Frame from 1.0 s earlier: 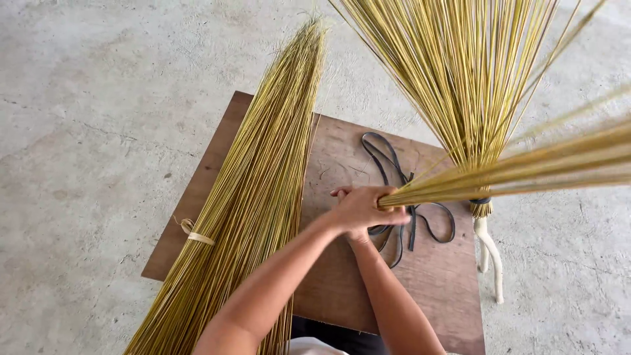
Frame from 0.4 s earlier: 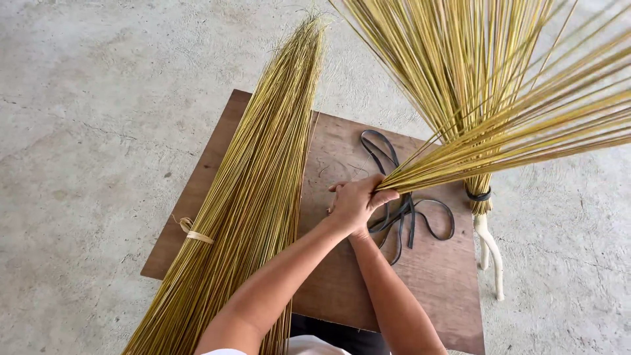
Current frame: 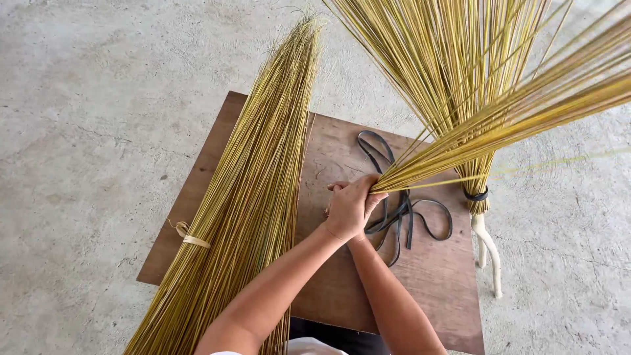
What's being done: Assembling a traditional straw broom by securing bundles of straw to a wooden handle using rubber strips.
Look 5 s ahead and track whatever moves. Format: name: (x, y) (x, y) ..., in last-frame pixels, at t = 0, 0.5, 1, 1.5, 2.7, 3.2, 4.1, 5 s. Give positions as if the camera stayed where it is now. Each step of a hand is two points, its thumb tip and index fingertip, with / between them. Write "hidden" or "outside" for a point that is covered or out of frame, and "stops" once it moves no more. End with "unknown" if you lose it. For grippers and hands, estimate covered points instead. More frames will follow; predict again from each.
loose fanned straw bundle: (498, 128) (481, 118) (472, 112) (475, 112) (360, 89) (121, 213) (159, 94) (150, 135)
thin handful of straws: hidden hidden (293, 168) (275, 165) (286, 146) (248, 143) hidden hidden
left hand: (384, 195)/(377, 175) (314, 151)/(297, 145) (296, 177)/(283, 167) (284, 152)/(282, 162) (286, 121)/(295, 128) (229, 109)/(258, 105) (309, 172)/(302, 155) (273, 187)/(310, 158)
right hand: (350, 190)/(335, 184) (335, 184)/(330, 186) (331, 186)/(326, 188) (332, 185)/(326, 189) (302, 213)/(295, 216) (269, 261)/(276, 254) (256, 230)/(251, 211) (287, 214)/(286, 187)

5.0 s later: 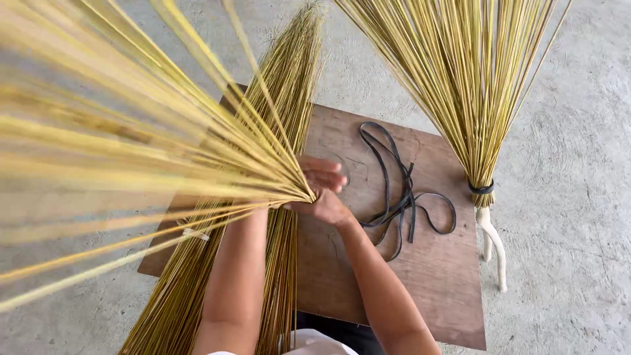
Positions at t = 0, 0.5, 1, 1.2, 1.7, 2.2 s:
loose fanned straw bundle: (148, 123) (206, 63) (136, 221) (136, 197) (146, 76) (120, 197)
left hand: (275, 179)/(312, 150) (315, 149)/(320, 149) (299, 201)/(322, 179) (299, 209)/(320, 194) (292, 147)/(296, 144) (301, 205)/(310, 187)
right hand: (288, 206)/(287, 180) (300, 174)/(309, 162) (308, 260)/(287, 218) (324, 251)/(310, 240) (303, 172)/(310, 158) (300, 178)/(298, 163)

